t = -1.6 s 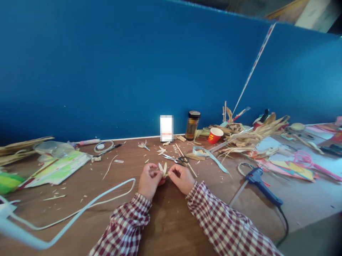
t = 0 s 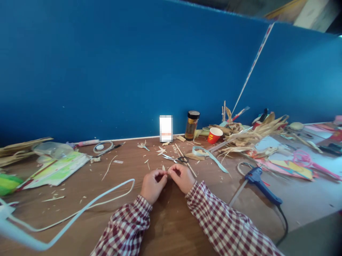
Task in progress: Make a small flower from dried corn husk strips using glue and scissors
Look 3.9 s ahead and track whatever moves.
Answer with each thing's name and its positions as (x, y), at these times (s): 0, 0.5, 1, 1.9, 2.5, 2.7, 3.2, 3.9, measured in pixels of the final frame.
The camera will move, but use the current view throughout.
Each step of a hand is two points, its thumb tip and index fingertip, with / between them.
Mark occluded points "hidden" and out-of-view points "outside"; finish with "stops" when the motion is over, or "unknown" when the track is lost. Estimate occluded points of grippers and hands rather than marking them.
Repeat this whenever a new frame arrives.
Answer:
blue hot glue gun: (258, 180) (258, 180) (258, 180) (260, 180) (273, 177) (231, 183) (192, 186) (188, 185)
left hand: (168, 175)/(168, 175) (166, 173)/(163, 167) (164, 170)/(162, 168) (161, 169)/(159, 168) (163, 170)/(162, 170) (163, 171)/(162, 170) (164, 172)/(165, 173) (164, 172)/(165, 174)
right hand: (170, 170)/(170, 173) (174, 169)/(174, 173) (178, 171)/(175, 170) (259, 187)/(264, 185) (262, 185)/(262, 188) (228, 191)/(225, 196) (196, 188)/(187, 192) (191, 189)/(187, 197)

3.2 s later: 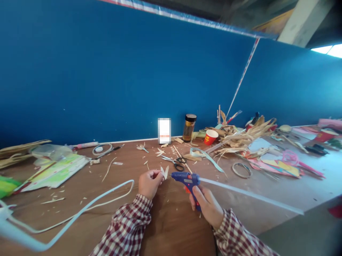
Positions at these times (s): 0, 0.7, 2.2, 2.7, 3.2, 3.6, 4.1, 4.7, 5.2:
blue hot glue gun: (190, 183) (187, 183) (232, 169) (246, 173) stops
small corn husk petal: (173, 175) (173, 175) (173, 175) (173, 175) (173, 175) (175, 176) (175, 171) (166, 173) (165, 176)
left hand: (163, 172)/(164, 174) (164, 172)/(165, 174) (162, 171)/(161, 172) (162, 170)/(161, 171) (158, 169)/(158, 169) (159, 169)/(159, 170) (161, 170)/(161, 171) (165, 171)/(164, 173) (166, 171)/(164, 172)
right hand: (194, 186)/(186, 190) (189, 187)/(186, 195) (236, 177)/(236, 169) (253, 176)/(254, 167) (176, 173)/(172, 171) (179, 174)/(177, 175) (179, 171)/(178, 170) (172, 170)/(168, 170) (168, 174)/(166, 171)

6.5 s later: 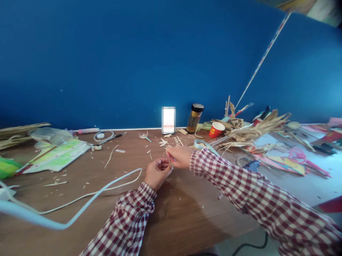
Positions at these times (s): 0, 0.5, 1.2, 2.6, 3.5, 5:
corn husk flower: (170, 166) (170, 166) (170, 166) (162, 156) (161, 156) (164, 158)
left hand: (175, 166)/(172, 162) (175, 167)/(172, 163) (174, 167)/(170, 162) (166, 158)/(162, 160) (165, 159)/(163, 160) (168, 160)/(166, 162)
right hand: (173, 160)/(170, 156) (173, 160)/(169, 156) (171, 162)/(168, 156) (176, 163)/(174, 162) (171, 163)/(169, 165) (172, 163)/(170, 165)

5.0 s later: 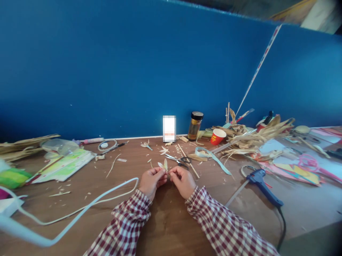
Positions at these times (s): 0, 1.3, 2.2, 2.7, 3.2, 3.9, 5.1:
corn husk flower: (164, 167) (165, 168) (163, 167) (164, 167) (169, 172) (170, 171) (172, 171)
left hand: (168, 169)/(166, 171) (169, 170)/(167, 172) (168, 169)/(166, 171) (169, 171)/(166, 172) (174, 176)/(171, 178) (173, 174)/(172, 177) (175, 177)/(175, 177)

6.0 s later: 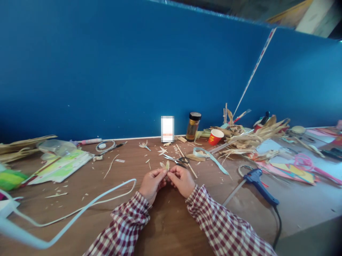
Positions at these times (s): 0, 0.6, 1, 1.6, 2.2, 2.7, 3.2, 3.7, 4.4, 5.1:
corn husk flower: (166, 168) (163, 169) (164, 169) (163, 170) (166, 171) (166, 171) (166, 171) (166, 171) (165, 171) (155, 166)
left hand: (169, 171)/(169, 173) (166, 170)/(163, 176) (167, 170)/(165, 176) (165, 168)/(162, 176) (165, 167)/(166, 174) (168, 171)/(166, 178) (168, 171)/(168, 177) (168, 171)/(166, 178) (168, 171)/(166, 178) (158, 163)/(157, 165)
right hand: (168, 173)/(168, 175) (166, 176)/(167, 178) (167, 175)/(168, 178) (166, 176)/(167, 180) (166, 176)/(167, 180) (167, 175)/(168, 180) (167, 176)/(168, 181) (167, 175)/(168, 181) (166, 175)/(167, 181) (181, 162)/(178, 165)

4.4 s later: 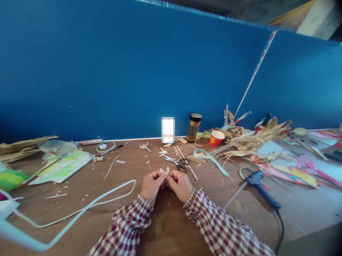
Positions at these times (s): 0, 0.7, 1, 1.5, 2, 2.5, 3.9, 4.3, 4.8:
corn husk flower: (166, 172) (155, 167) (156, 168) (155, 167) (157, 168) (159, 169) (177, 182) (173, 179) (169, 172)
left hand: (169, 172)/(166, 180) (159, 165)/(158, 166) (159, 167)/(159, 170) (159, 166)/(158, 171) (161, 167)/(159, 171) (164, 170)/(162, 172) (177, 185)/(177, 180) (174, 181)/(172, 181) (171, 175)/(170, 175)
right hand: (167, 176)/(168, 183) (181, 163)/(179, 166) (174, 171)/(171, 172) (229, 155)/(226, 160) (309, 152)/(302, 151) (207, 173)/(206, 172) (182, 165)/(181, 167) (170, 153)/(170, 154) (163, 155)/(162, 155)

